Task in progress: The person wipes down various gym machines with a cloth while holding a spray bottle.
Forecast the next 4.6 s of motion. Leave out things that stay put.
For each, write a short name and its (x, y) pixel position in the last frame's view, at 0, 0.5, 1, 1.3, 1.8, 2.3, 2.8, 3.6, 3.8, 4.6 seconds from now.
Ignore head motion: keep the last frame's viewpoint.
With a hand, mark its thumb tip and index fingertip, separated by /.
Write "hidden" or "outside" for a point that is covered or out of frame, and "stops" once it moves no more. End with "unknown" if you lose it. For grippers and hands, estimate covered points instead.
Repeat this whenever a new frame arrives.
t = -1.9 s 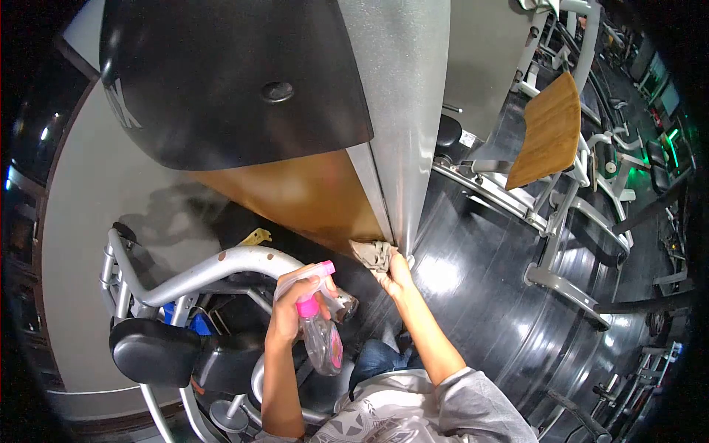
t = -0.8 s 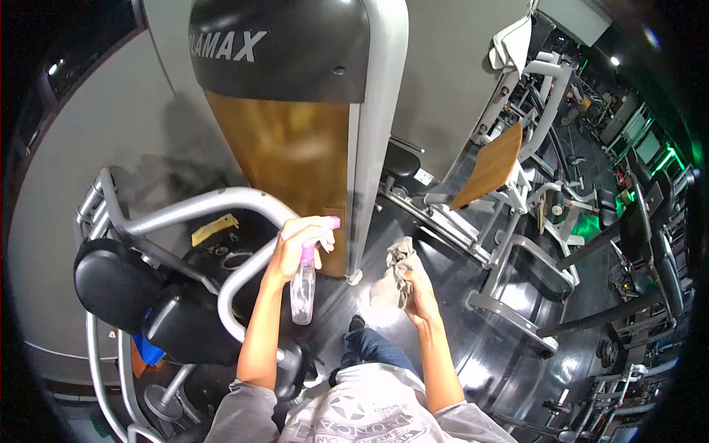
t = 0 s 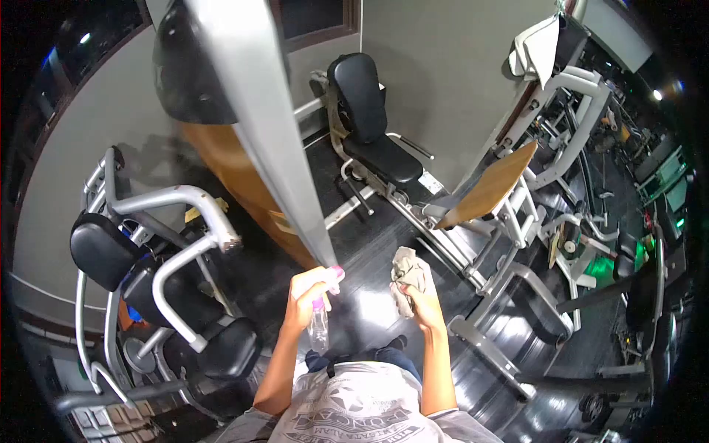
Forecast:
clear spray bottle with pink nozzle: (319, 316) (412, 279) (449, 213) (456, 196) (487, 205) (500, 221) (496, 252) (486, 275) (490, 264) (495, 248)
beige cleaning cloth: (407, 277) (463, 231) (497, 188) (498, 172) (505, 171) (519, 211) (503, 206) (511, 193) (492, 207) (510, 215)
left hand: (326, 279)/(336, 282) (417, 252)/(419, 253) (460, 193)/(459, 197) (468, 179)/(467, 183) (494, 202)/(490, 200) (504, 214)/(500, 212) (493, 232)/(491, 236) (480, 252)/(477, 251) (484, 241)/(481, 242) (489, 224)/(485, 227)
right hand: (403, 287)/(409, 257) (462, 239)/(456, 215) (495, 191)/(492, 173) (497, 175)/(495, 158) (506, 177)/(501, 160) (519, 213)/(518, 200) (505, 197)/(506, 192) (512, 186)/(512, 185) (495, 197)/(497, 194) (505, 207)/(508, 196)

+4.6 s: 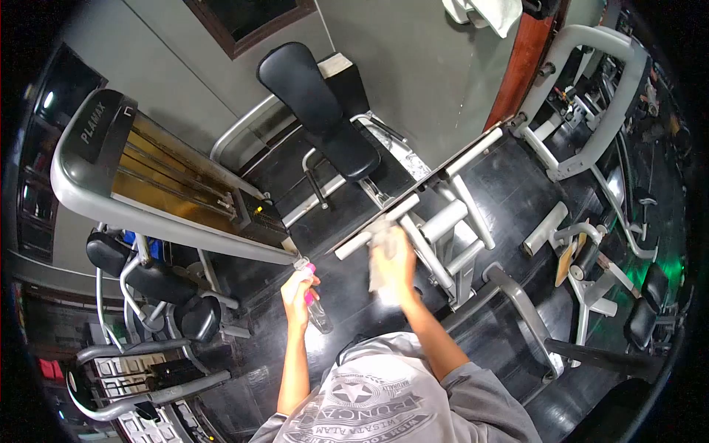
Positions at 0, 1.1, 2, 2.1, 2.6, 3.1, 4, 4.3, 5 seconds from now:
clear spray bottle with pink nozzle: (314, 303) (298, 315) (285, 332) (286, 331) (300, 322) (318, 301) (357, 274) (363, 271) (392, 239)
beige cleaning cloth: (384, 255) (337, 266) (358, 284) (369, 276) (346, 277) (391, 257) (378, 252) (431, 218) (430, 193)
left hand: (306, 274)/(314, 272) (291, 289)/(299, 286) (275, 306)/(284, 304) (279, 305)/(288, 304) (294, 295)/(303, 293) (313, 276)/(320, 273) (355, 247)/(357, 239) (362, 243)/(365, 240) (397, 218)/(399, 214)
right hand: (376, 243)/(389, 225) (336, 281)/(337, 256) (361, 274)/(350, 267) (369, 268)/(362, 262) (345, 268)/(347, 260) (395, 250)/(396, 240) (378, 240)/(387, 229) (433, 204)/(434, 199) (436, 174)/(442, 179)

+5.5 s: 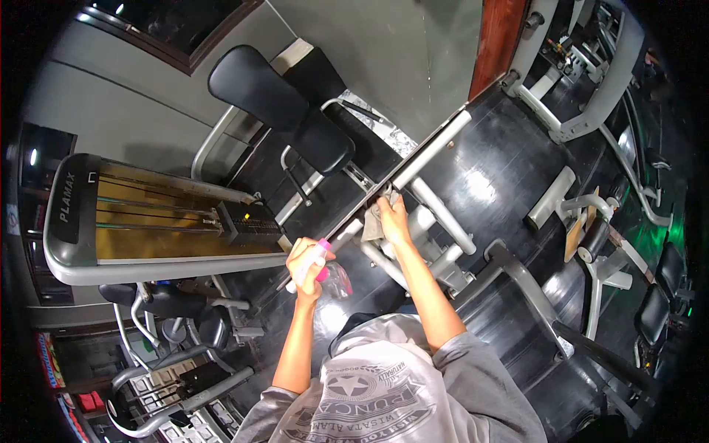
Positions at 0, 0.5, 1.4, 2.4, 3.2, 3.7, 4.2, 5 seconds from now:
clear spray bottle with pink nozzle: (330, 274) (331, 275) (330, 274) (330, 276) (328, 299) (343, 312) (354, 304) (335, 325)
beige cleaning cloth: (377, 216) (377, 204) (384, 202) (374, 223) (367, 249) (370, 241) (400, 278) (366, 261)
left hand: (323, 261)/(329, 252) (325, 260)/(330, 250) (325, 261)/(329, 252) (326, 262)/(330, 251) (335, 283)/(331, 273) (339, 286)/(348, 283) (353, 266)/(360, 275) (328, 300)/(337, 301)
right hand: (373, 196)/(377, 188) (374, 196)/(385, 187) (382, 181)/(387, 177) (369, 217)/(375, 206) (375, 256)/(372, 239) (372, 238)/(372, 224) (404, 281)/(404, 265) (374, 265)/(360, 252)

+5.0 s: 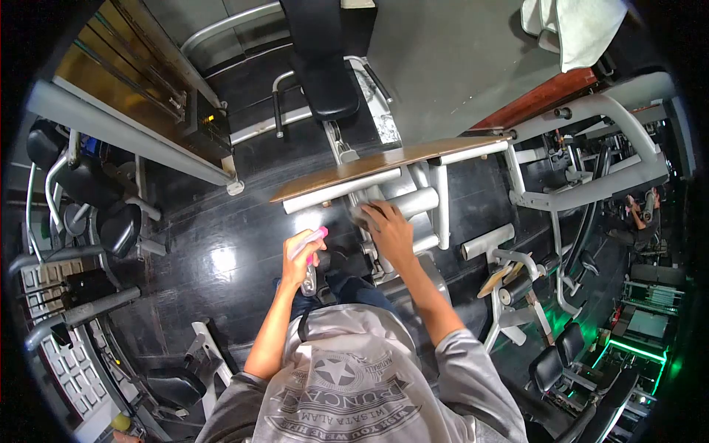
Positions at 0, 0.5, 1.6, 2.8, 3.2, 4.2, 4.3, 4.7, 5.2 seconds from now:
clear spray bottle with pink nozzle: (311, 268) (315, 276) (323, 279) (276, 300) (266, 301) (275, 289) (276, 288) (281, 282) (283, 288)
beige cleaning cloth: (367, 214) (358, 212) (390, 275) (371, 231) (364, 243) (346, 204) (342, 197) (353, 222) (358, 252)
left hand: (318, 237)/(322, 243) (321, 247)/(326, 251) (334, 252)/(336, 256) (286, 273)/(292, 278) (274, 275)/(281, 278) (281, 264)/(286, 268) (282, 265)/(287, 269) (284, 257)/(290, 263) (291, 263)/(295, 266)
right hand: (372, 221)/(366, 202) (362, 217)/(359, 207) (391, 279)/(393, 266) (369, 243)/(366, 234) (366, 247)/(367, 244) (362, 200)/(359, 191) (357, 190)/(353, 184) (370, 218)/(365, 207) (368, 248)/(364, 239)

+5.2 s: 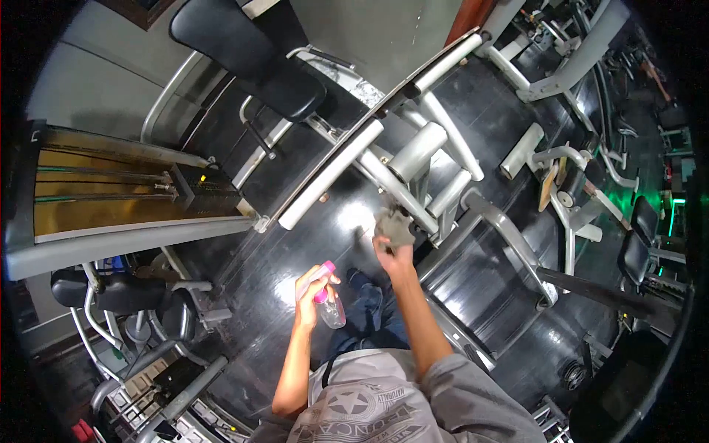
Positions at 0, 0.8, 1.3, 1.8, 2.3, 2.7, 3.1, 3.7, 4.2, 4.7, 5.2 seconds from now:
clear spray bottle with pink nozzle: (328, 303) (370, 264) (396, 227) (400, 217) (399, 215) (396, 218) (397, 218) (387, 205) stops
beige cleaning cloth: (393, 227) (423, 200) (416, 133) (408, 127) (424, 135) (407, 168) (410, 173) (427, 184) (424, 211) (428, 197) (445, 176)
left hand: (322, 275)/(331, 276) (366, 225)/(372, 227) (389, 188)/(389, 188) (385, 183)/(388, 183) (385, 183)/(390, 186) (382, 184)/(388, 188) (384, 179)/(387, 183) (400, 156)/(397, 171) stops
right hand: (401, 218)/(393, 211) (421, 203)/(423, 192) (432, 143)/(428, 124) (400, 136)/(407, 131) (431, 144)/(423, 129) (418, 181)/(409, 165) (416, 190)/(419, 171) (422, 170)/(424, 179) (417, 201)/(401, 199) (418, 183)/(411, 181) (450, 169)/(444, 167)

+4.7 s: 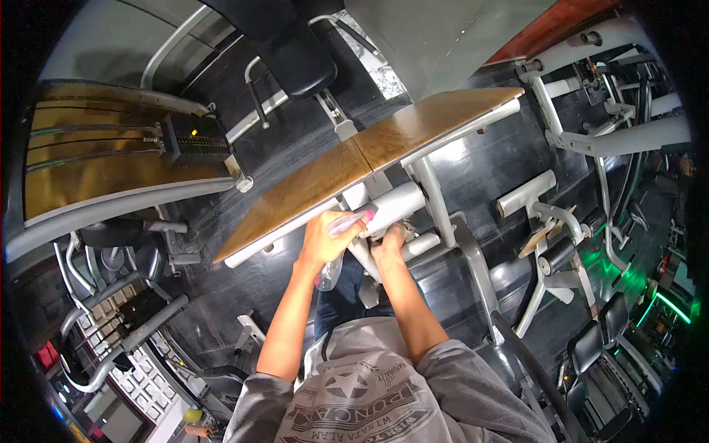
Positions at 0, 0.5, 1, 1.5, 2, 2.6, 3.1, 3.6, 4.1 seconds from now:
clear spray bottle with pink nozzle: (331, 260) (333, 262) (335, 261) (338, 255) (336, 257) (331, 257) (365, 289) (371, 289) (378, 286)
beige cleaning cloth: (399, 231) (410, 240) (387, 255) (385, 252) (387, 274) (406, 260) (409, 297) (416, 258) (421, 259)
left hand: (363, 217)/(357, 228) (365, 217)/(359, 229) (365, 215)/(362, 228) (364, 214)/(363, 229) (364, 214)/(362, 225) (362, 215)/(365, 215) (408, 274)/(392, 276) (407, 270)/(388, 276) (402, 270)/(384, 274)
right hand: (393, 215)/(388, 208) (418, 236)/(414, 227) (388, 263)/(383, 255) (388, 265)/(383, 255) (386, 282)/(385, 271) (406, 259)/(419, 258) (417, 296)/(420, 289) (407, 262)/(421, 258) (425, 253)/(429, 251)

